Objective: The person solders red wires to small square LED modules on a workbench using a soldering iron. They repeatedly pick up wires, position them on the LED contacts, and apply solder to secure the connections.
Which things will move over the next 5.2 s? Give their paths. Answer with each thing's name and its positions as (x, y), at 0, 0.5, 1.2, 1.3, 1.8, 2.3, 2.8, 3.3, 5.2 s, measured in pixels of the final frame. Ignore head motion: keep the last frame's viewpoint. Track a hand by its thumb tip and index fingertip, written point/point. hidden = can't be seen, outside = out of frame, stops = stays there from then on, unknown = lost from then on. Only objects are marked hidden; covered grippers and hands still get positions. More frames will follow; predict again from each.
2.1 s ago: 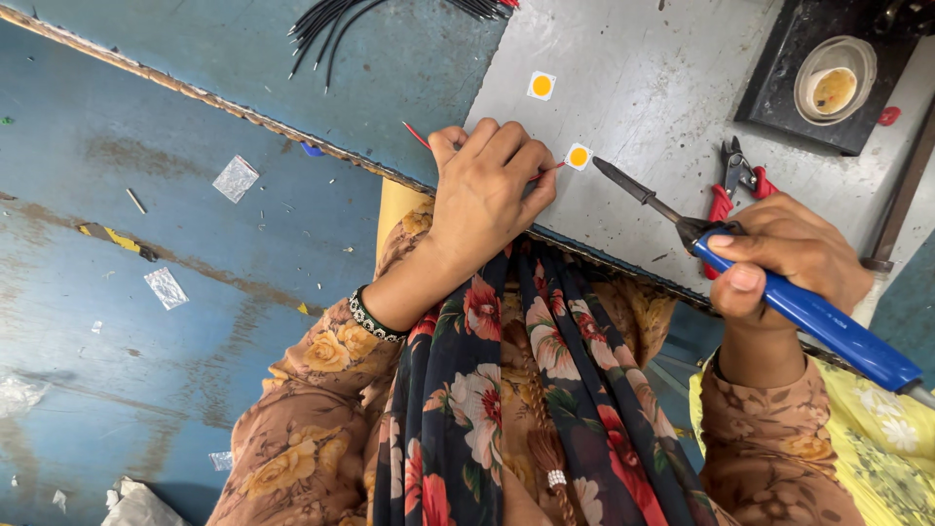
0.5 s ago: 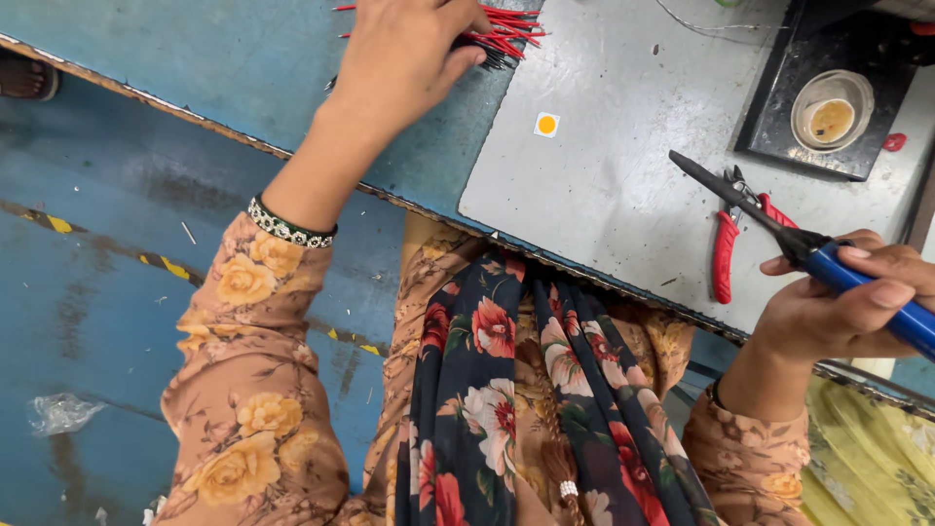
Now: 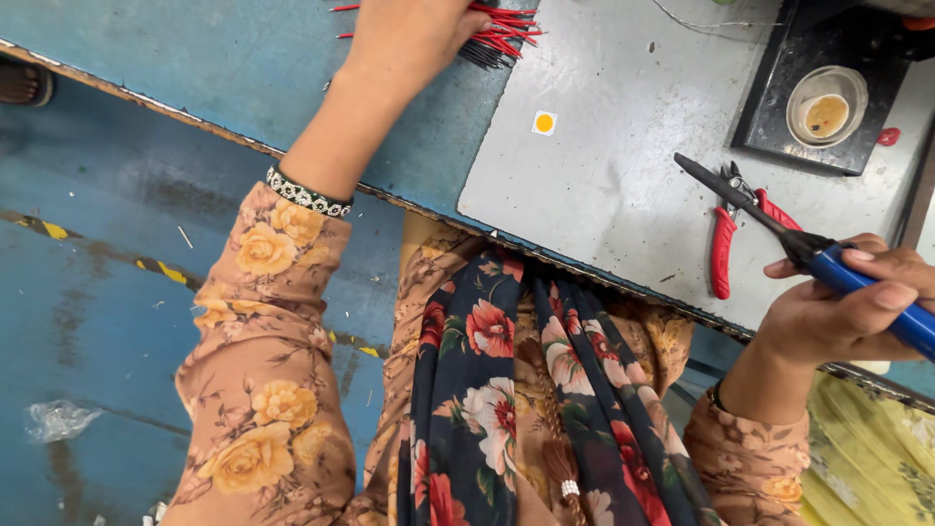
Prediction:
blue soldering iron: (833, 264) (831, 262) (699, 197) (695, 196) (679, 196) (649, 198) (669, 193) (642, 199) (916, 259)
square white LED module with yellow center: (544, 123) (544, 123) (544, 123) (544, 123) (544, 123) (544, 123) (544, 123) (544, 123) (524, 54)
short red wire: hidden (440, 36) (436, 151) (435, 152) (440, 151) (438, 153) (435, 154) (435, 155) (443, 70)
right hand: (898, 282)/(871, 265) (901, 278)/(865, 265) (695, 202)/(701, 175) (685, 197)/(694, 173) (652, 186)/(672, 170) (622, 183)/(640, 182) (649, 182)/(664, 172) (613, 187)/(640, 179) outside/(905, 267)

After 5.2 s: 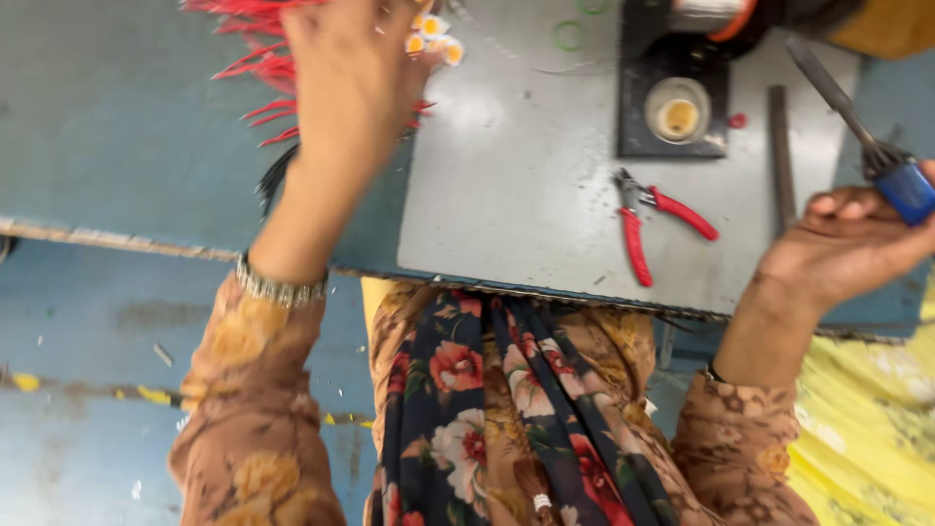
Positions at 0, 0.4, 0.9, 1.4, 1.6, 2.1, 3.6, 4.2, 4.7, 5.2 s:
blue soldering iron: (903, 187) outside (777, 235) (693, 256) (676, 265) (667, 346) (645, 308) stops
flat metal file with white handle: (783, 183) (783, 183) (783, 183) (783, 183) (783, 183) (783, 183) (869, 185) (839, 333) (811, 332) (873, 272)
square white LED module with yellow center: (450, 51) (480, 13) outside stops
left hand: (483, 91)/(476, 38) (769, 485)/(836, 450) (657, 281)/(669, 238) (682, 271)/(680, 245) (680, 268)/(676, 247) (662, 350)/(670, 325) (655, 324)/(642, 306) (659, 324)/(635, 305) (659, 327)/(625, 313) (660, 326)/(626, 312)
right hand: outside/(893, 197) outside/(928, 208) (813, 224)/(782, 221) (729, 268)/(703, 255) (711, 291)/(698, 259) (650, 372)/(670, 349) (790, 231)/(816, 219) (773, 420)/(800, 411) (748, 412)/(770, 394) (796, 354)/(811, 339)

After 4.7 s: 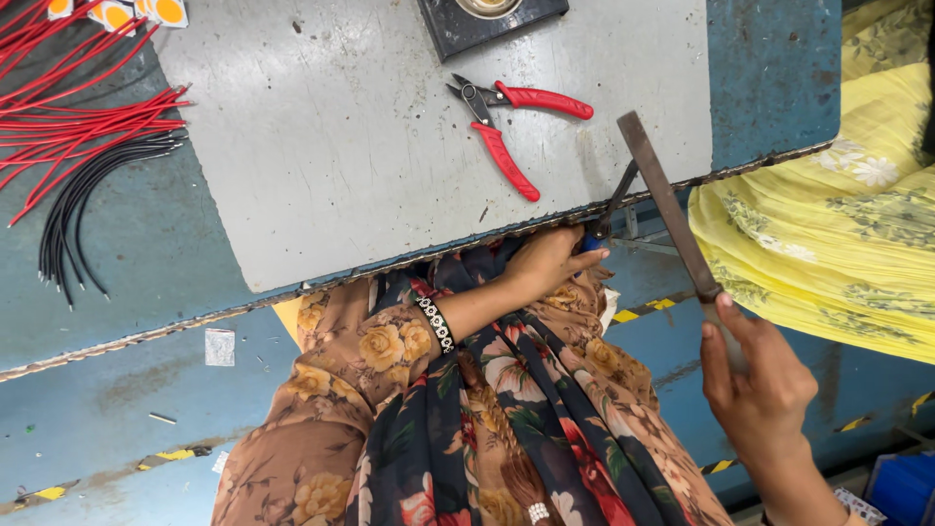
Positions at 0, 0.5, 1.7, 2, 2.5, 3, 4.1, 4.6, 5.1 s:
flat metal file with white handle: (692, 257) (708, 181) (712, 250) (679, 162) (701, 233) (723, 221) (714, 203) (725, 261) (758, 164)
right hand: (708, 326)/(722, 300) (729, 250)/(741, 226) (725, 320)/(742, 303) (687, 232)/(699, 205) (709, 295)/(726, 273) (723, 290)/(742, 268) (735, 256)/(727, 227) (733, 314)/(741, 293) (725, 231)/(743, 215)

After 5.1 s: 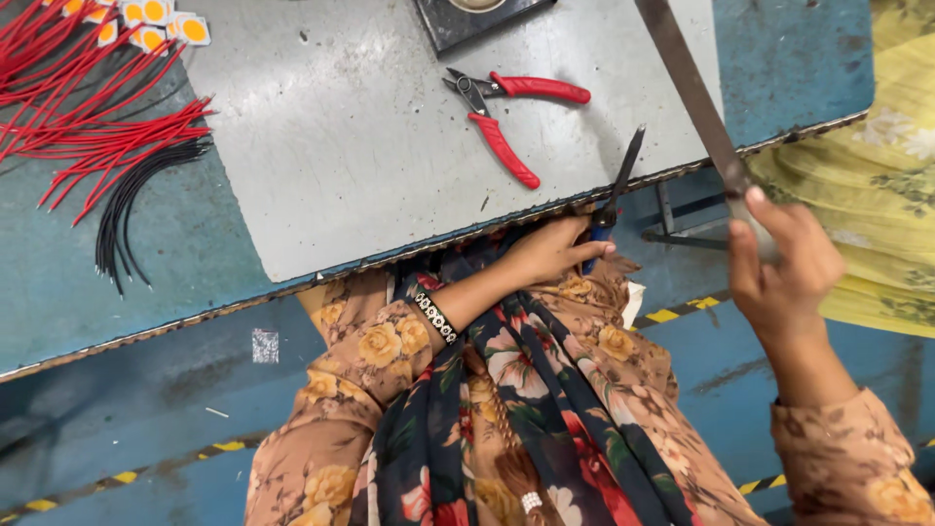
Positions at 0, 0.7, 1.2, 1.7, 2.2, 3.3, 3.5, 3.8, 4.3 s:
flat metal file with white handle: (713, 134) (693, 137) (648, 147) (661, 191) (706, 211) (714, 196) (687, 117) (704, 202) (698, 115)
right hand: (727, 207)/(742, 189) (701, 208)/(716, 184) (674, 230)/(686, 206) (687, 259)/(695, 236) (775, 264)/(750, 237) (748, 251)/(750, 229) (718, 184)/(726, 161) (725, 256)/(737, 240) (747, 181)/(740, 154)

